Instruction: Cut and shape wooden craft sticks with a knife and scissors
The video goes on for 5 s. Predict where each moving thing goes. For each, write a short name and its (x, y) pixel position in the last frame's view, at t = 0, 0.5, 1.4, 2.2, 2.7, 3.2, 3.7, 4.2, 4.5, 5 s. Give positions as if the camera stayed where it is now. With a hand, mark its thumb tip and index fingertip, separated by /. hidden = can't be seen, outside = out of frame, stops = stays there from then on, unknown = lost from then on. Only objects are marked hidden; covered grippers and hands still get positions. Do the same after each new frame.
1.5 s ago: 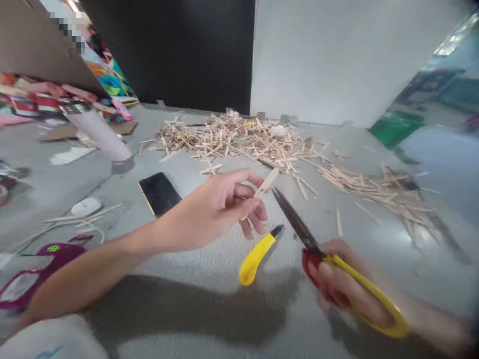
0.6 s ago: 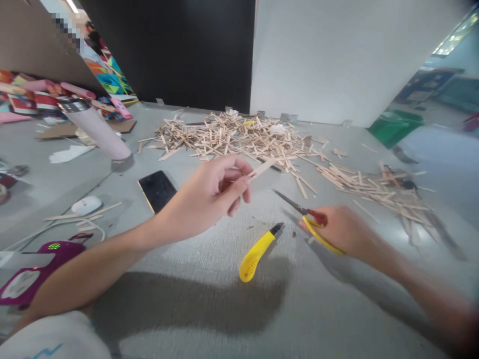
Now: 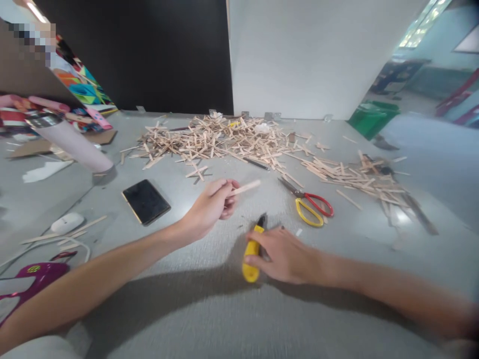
yellow utility knife: (254, 246) (266, 210) (264, 219) (256, 217) (253, 216) (254, 219) (257, 224) (259, 222) (250, 217) (264, 212)
notched wooden craft stick: (242, 188) (250, 213) (246, 213) (249, 219) (249, 220) (248, 219) (249, 220) (248, 218) (245, 214) (248, 214)
left hand: (234, 187)/(237, 191) (251, 211)/(247, 222) (246, 217)/(251, 217) (252, 225)/(256, 227) (248, 232)/(254, 228) (249, 232)/(254, 225) (249, 234)/(255, 225) (251, 230)/(255, 223) (249, 220)/(253, 219) (251, 221)/(255, 219)
right hand: (245, 262)/(246, 250) (268, 218)/(267, 198) (263, 227)/(269, 220) (263, 231)/(254, 222) (263, 231)/(252, 219) (261, 230)/(250, 221) (261, 226)/(252, 223) (259, 225)/(253, 222) (259, 229)/(249, 220) (262, 217)/(255, 214)

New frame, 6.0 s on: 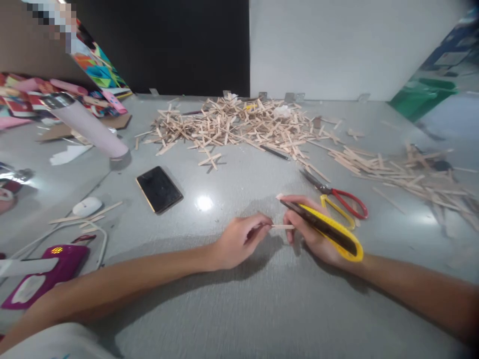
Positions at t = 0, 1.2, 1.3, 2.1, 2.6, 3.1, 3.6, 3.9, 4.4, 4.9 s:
yellow utility knife: (324, 226) (310, 229) (310, 230) (304, 227) (305, 233) (314, 223) (314, 228) (311, 239) (315, 238) (314, 243)
notched wooden craft stick: (276, 226) (274, 223) (274, 224) (272, 221) (269, 221) (272, 209) (259, 212) (257, 209) (255, 207) (261, 212)
left hand: (270, 227)/(270, 234) (264, 226)/(267, 231) (264, 226)/(267, 232) (260, 223)/(267, 226) (258, 220)/(262, 226) (259, 216)/(267, 215) (267, 214)/(262, 203) (267, 210)/(260, 200) (267, 209)/(262, 213) (271, 222)/(272, 211)
right hand: (288, 210)/(280, 202) (278, 214)/(275, 207) (278, 215)/(275, 207) (278, 206)/(277, 205) (275, 214)/(275, 210) (283, 203)/(282, 200) (283, 208)/(282, 203) (274, 222)/(272, 215) (283, 216)/(282, 204) (279, 227)/(277, 221)

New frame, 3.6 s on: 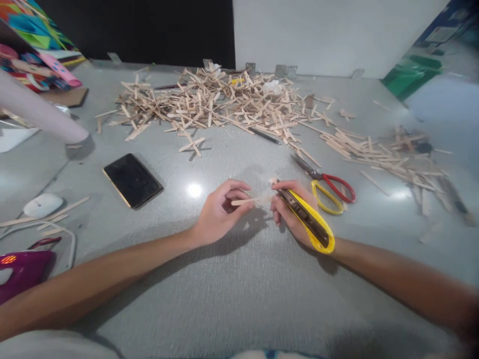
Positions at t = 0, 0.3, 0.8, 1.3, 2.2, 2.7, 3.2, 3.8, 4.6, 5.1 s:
yellow utility knife: (305, 216) (302, 227) (306, 226) (306, 232) (304, 231) (303, 232) (305, 218) (304, 206) (301, 204) (318, 209)
notched wooden craft stick: (249, 201) (247, 199) (244, 197) (251, 201) (252, 201) (251, 200) (250, 196) (250, 198) (250, 195) (265, 202)
left hand: (257, 204)/(252, 192) (257, 199)/(250, 188) (257, 199)/(252, 203) (262, 212)/(263, 200) (258, 214)/(259, 209) (260, 211)/(260, 203) (260, 208)/(257, 205) (261, 210)/(257, 204) (259, 205)/(260, 195) (255, 212)/(268, 211)
right hand: (273, 197)/(273, 192) (265, 211)/(263, 204) (274, 206)/(273, 193) (270, 217)/(268, 211) (267, 216)/(265, 212) (266, 215)/(264, 214) (270, 208)/(268, 207) (272, 202)/(265, 201) (270, 208)/(262, 204) (289, 186)/(280, 179)

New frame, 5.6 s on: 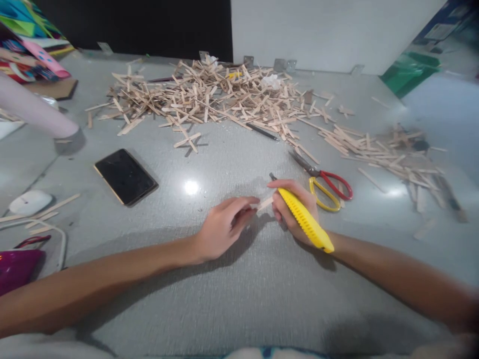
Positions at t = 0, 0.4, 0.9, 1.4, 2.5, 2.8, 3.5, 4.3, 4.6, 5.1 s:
yellow utility knife: (303, 217) (298, 222) (297, 223) (302, 221) (301, 229) (302, 221) (297, 226) (314, 226) (300, 227) (295, 226)
notched wooden craft stick: (262, 206) (259, 207) (258, 208) (260, 202) (258, 207) (259, 196) (249, 204) (244, 197) stops
left hand: (253, 210)/(259, 205) (248, 210)/(251, 214) (244, 212)/(251, 220) (245, 207)/(247, 211) (253, 213)/(257, 209) (250, 205)/(256, 206) (259, 216)/(258, 204) (256, 205)/(253, 196) stops
right hand: (273, 196)/(267, 188) (269, 203)/(263, 194) (267, 204)/(262, 199) (274, 197)/(270, 191) (274, 205)/(271, 197) (276, 194)/(271, 186) (267, 203)/(266, 200) (268, 211)/(261, 205) (270, 215)/(256, 204) (264, 217)/(255, 205)

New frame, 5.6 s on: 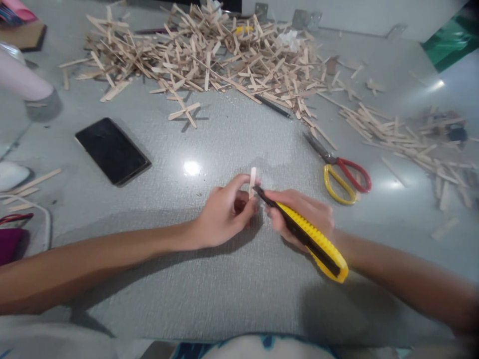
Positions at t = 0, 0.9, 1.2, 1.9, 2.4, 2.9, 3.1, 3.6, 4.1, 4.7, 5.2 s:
yellow utility knife: (305, 233) (317, 234) (336, 204) (325, 202) (326, 210) (324, 201) (323, 198) (334, 203) (323, 199) (265, 180) (270, 196)
notched wooden craft stick: (252, 185) (255, 188) (257, 188) (259, 183) (260, 180) (259, 179) (259, 179) (259, 178) (256, 179) (255, 255) (255, 255)
left hand: (261, 200)/(261, 191) (264, 203)/(264, 192) (263, 202)/(267, 191) (261, 197)/(270, 186) (262, 196)/(267, 185) (260, 194)/(266, 187) (260, 194)/(267, 187) (262, 193)/(265, 186) (260, 191)/(252, 194) (249, 148)/(247, 144) unknown
right hand: (271, 211)/(261, 201) (276, 213)/(272, 205) (291, 193)/(284, 195) (284, 193)/(275, 191) (284, 193)/(278, 189) (285, 190)/(277, 185) (285, 187)/(278, 185) (295, 187)/(284, 184) (287, 179)/(283, 175) (301, 160)/(282, 136) (308, 84)/(314, 54)

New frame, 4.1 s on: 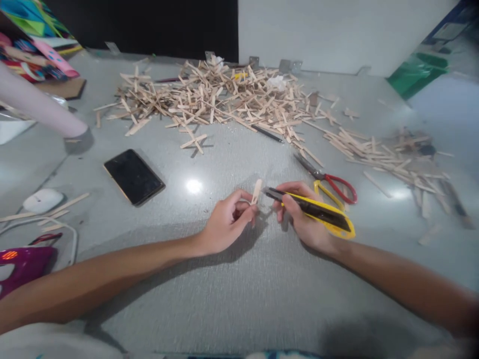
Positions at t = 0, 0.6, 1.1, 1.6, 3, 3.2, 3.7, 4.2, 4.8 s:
yellow utility knife: (314, 210) (262, 196) (266, 210) (266, 210) (319, 220) (315, 218) (285, 200) stops
notched wooden craft stick: (255, 195) (257, 265) (257, 265) (257, 265) (231, 133) (235, 132) (239, 177) (233, 172) (218, 175)
left hand: (259, 205)/(252, 208) (248, 170)/(246, 167) (211, 39)/(267, 80) (232, 112)/(257, 123) (238, 144)/(238, 133) (239, 142)/(237, 133) (247, 176)/(240, 178) (236, 167)/(232, 173) (236, 180)/(233, 183)
right hand: (280, 194)/(278, 191) (289, 179)/(273, 161) (291, 122)/(294, 99) (308, 129)/(303, 119) (314, 211)/(300, 208) (310, 210)/(298, 206) (300, 176)/(288, 168) (317, 155)/(315, 160) (290, 175)/(291, 181)

